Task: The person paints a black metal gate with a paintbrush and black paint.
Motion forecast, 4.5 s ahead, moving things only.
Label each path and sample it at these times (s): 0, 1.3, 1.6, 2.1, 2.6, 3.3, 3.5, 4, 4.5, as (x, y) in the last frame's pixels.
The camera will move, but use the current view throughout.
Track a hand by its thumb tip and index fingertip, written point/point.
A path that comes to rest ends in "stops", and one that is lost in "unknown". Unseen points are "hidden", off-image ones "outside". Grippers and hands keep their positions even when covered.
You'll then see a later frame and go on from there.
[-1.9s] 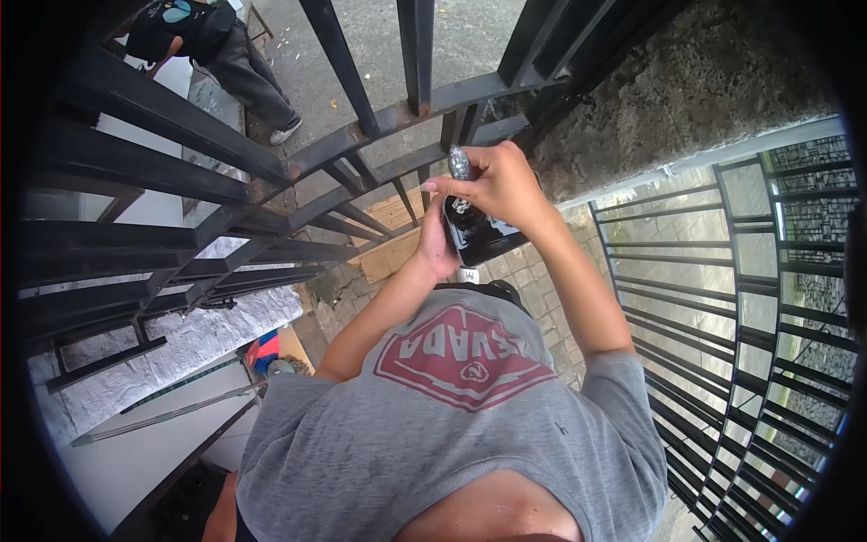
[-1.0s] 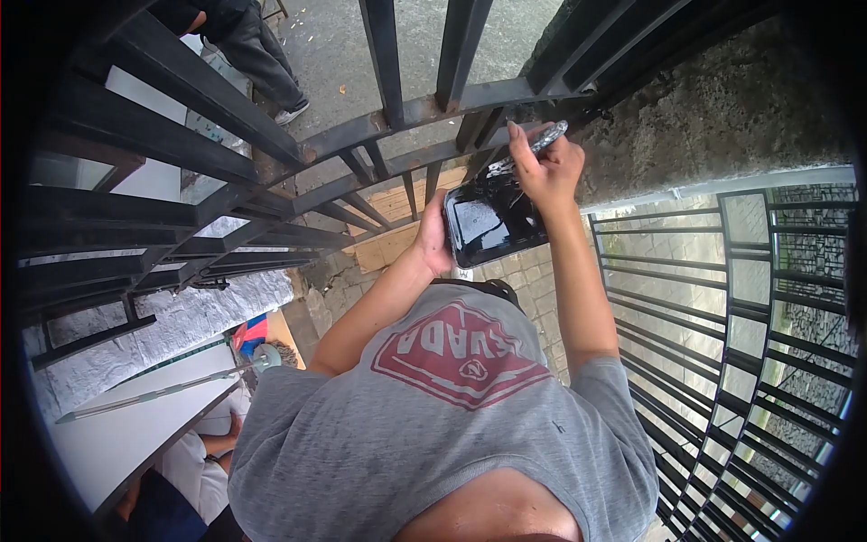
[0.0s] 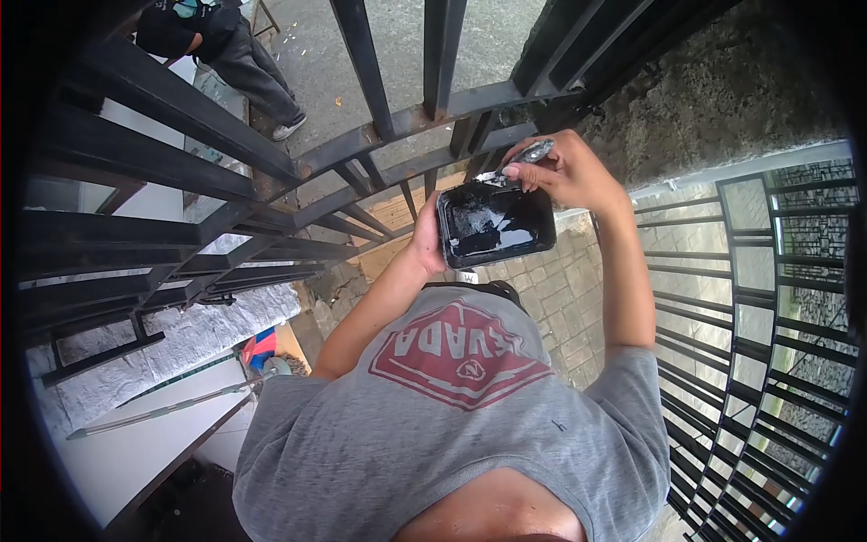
black plastic paint tub: (496, 224) (494, 227) (489, 231) (489, 236) (503, 240) (507, 240) (505, 240) (495, 216) (500, 216)
paintbrush with grey handle: (504, 171) hidden hidden hidden hidden hidden hidden (798, 159) (556, 251)
left hand: (439, 187)/(487, 194) (449, 194)/(495, 203) (443, 197)/(488, 205) (444, 205)/(487, 211) (454, 206)/(503, 214) (459, 204)/(508, 213) (458, 206)/(505, 214) (439, 196)/(487, 194) (439, 187)/(498, 186)

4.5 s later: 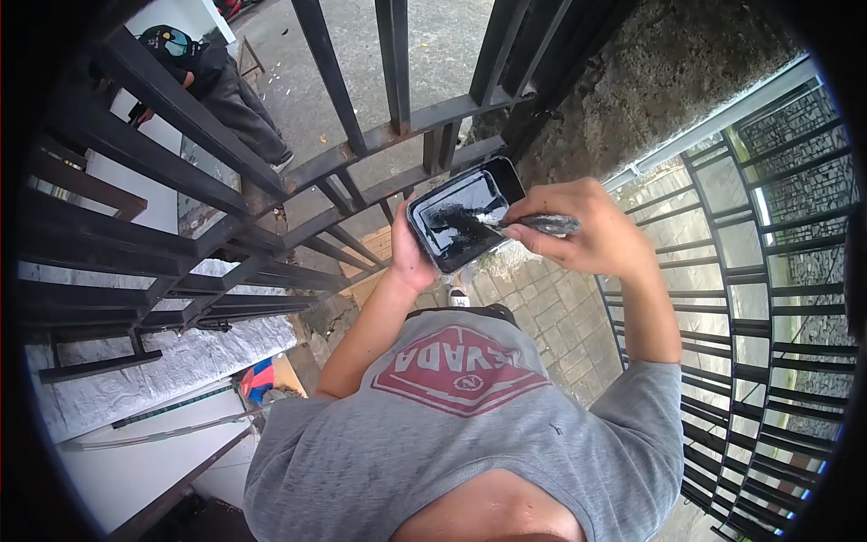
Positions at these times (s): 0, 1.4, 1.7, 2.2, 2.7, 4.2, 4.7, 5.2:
paintbrush with grey handle: (507, 222) outside hidden hidden (746, 9) hidden hidden hidden
left hand: (409, 192)/(461, 187) (411, 198)/(460, 194) (408, 196)/(457, 195) stops
right hand: (512, 236)/(511, 219) outside unknown

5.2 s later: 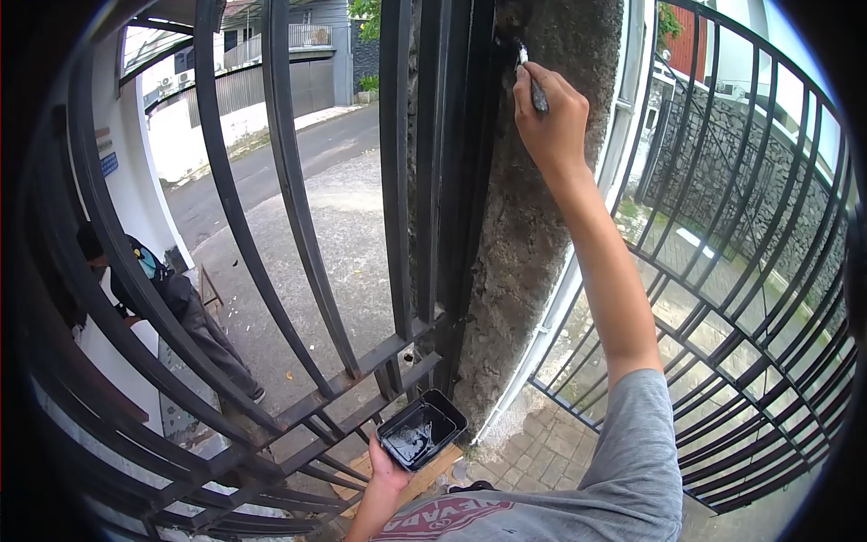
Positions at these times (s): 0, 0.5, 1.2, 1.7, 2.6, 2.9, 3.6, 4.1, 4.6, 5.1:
black plastic paint tub: (423, 431) (422, 430) (416, 432) (407, 428) (419, 408) (412, 411) (404, 419) (400, 425) (398, 434) (394, 440)
paintbrush with grey handle: (526, 65) (511, 57) (557, 1) outside outside outside outside outside outside outside
left hand: (374, 423)/(410, 414) (373, 424)/(408, 414) (369, 429)/(405, 417) (360, 423)/(395, 411) (371, 406)/(404, 392) (366, 410)/(397, 397) (358, 419)/(389, 405) (356, 428)/(385, 415) (355, 436)/(384, 424) (349, 442)/(381, 427)
right hand: (520, 71)/(525, 60) (507, 77)/(511, 60) (559, 2)/(560, 1) outside outside outside unknown

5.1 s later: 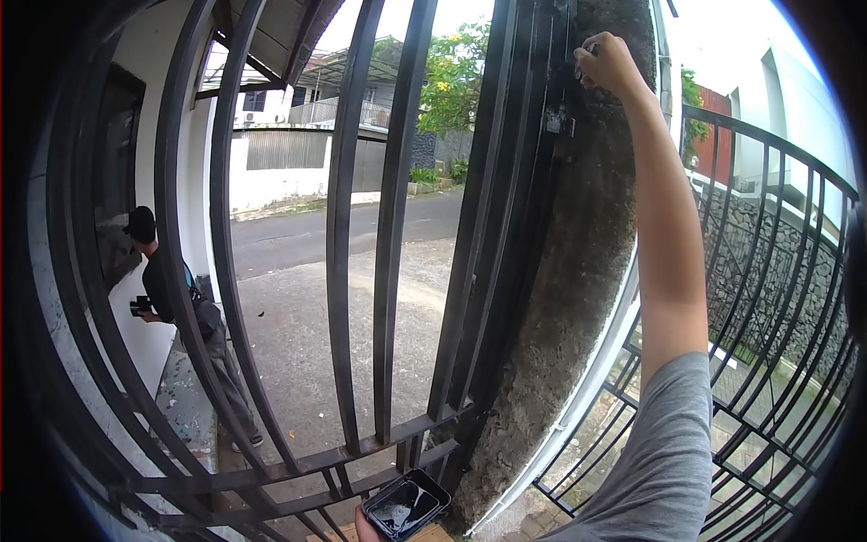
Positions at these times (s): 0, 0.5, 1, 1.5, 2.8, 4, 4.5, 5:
black plastic paint tub: (406, 504) (405, 509) (416, 510) (412, 508) outside outside outside (448, 521)
paintbrush with grey handle: (583, 64) (594, 91) (611, 87) (465, 456) outside outside outside (516, 422)
left hand: (362, 498)/(396, 491) (366, 501)/(398, 495) (374, 504)/(405, 498) (366, 506)/(394, 495) outside outside outside (410, 533)/(430, 514)
right hand: (577, 43)/(585, 56) (596, 72)/(595, 75) (616, 76)/(613, 82) (474, 443)/(469, 446) outside outside (512, 534)/outside (522, 422)/(517, 431)

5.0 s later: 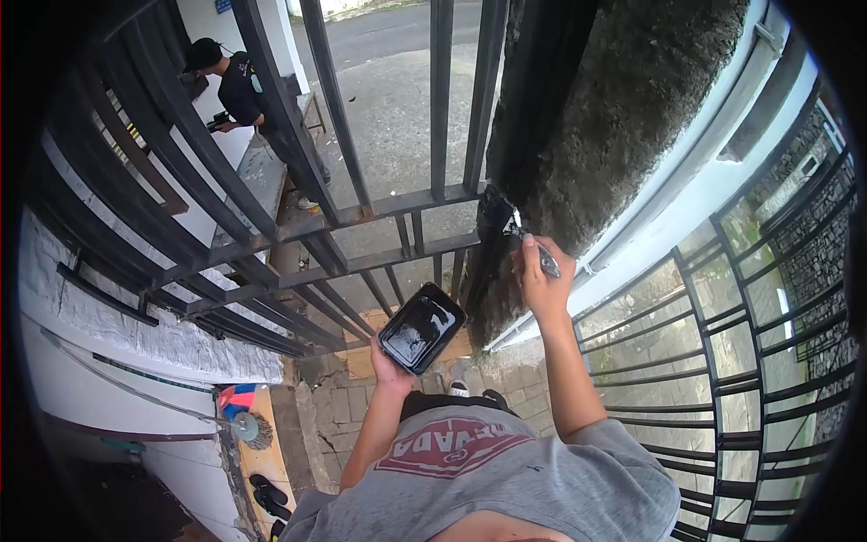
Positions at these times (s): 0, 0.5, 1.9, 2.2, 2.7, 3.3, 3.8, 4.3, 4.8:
black plastic paint tub: (421, 329) (431, 310) (412, 305) stops
paintbrush with grey handle: (520, 233) (511, 198) hidden hidden outside (523, 5) outside (528, 35) (514, 63)
left hand: (375, 330)/(406, 314) (388, 299)/(419, 292) (383, 279)/(412, 280) (390, 280)/(417, 279) (395, 280)/(423, 281) (392, 278)/(421, 278) stops
right hand: (526, 236)/(521, 247) (515, 204)/(516, 208) unknown

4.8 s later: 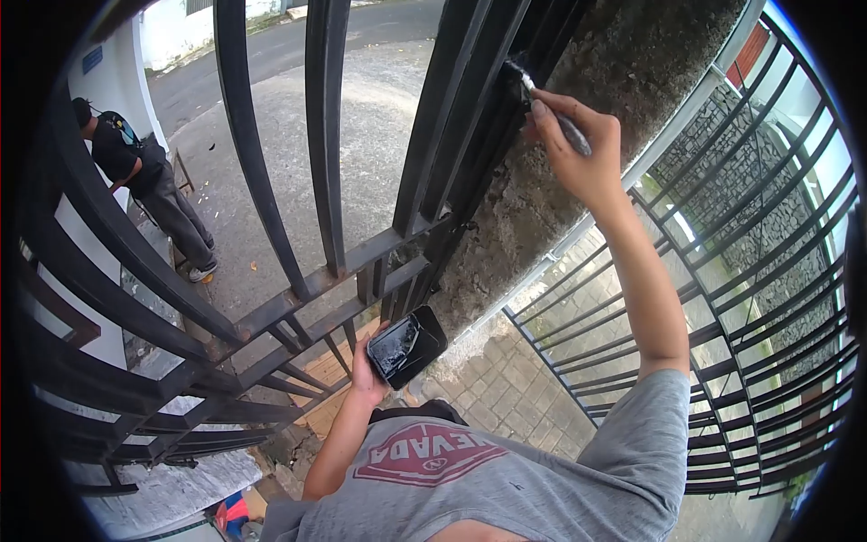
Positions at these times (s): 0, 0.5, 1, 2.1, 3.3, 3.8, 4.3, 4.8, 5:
paintbrush with grey handle: (539, 99) (492, 175) (483, 195) (467, 220) (467, 221) (489, 203) (481, 211) stops
right hand: (538, 105)/(532, 96) (495, 181)/(494, 172) (482, 213)/(478, 193) (471, 227)/(467, 216) (468, 234)/(465, 221) (490, 205)/(482, 198) (485, 217)/(480, 207) (474, 218)/(471, 208) (478, 225)/(477, 218)

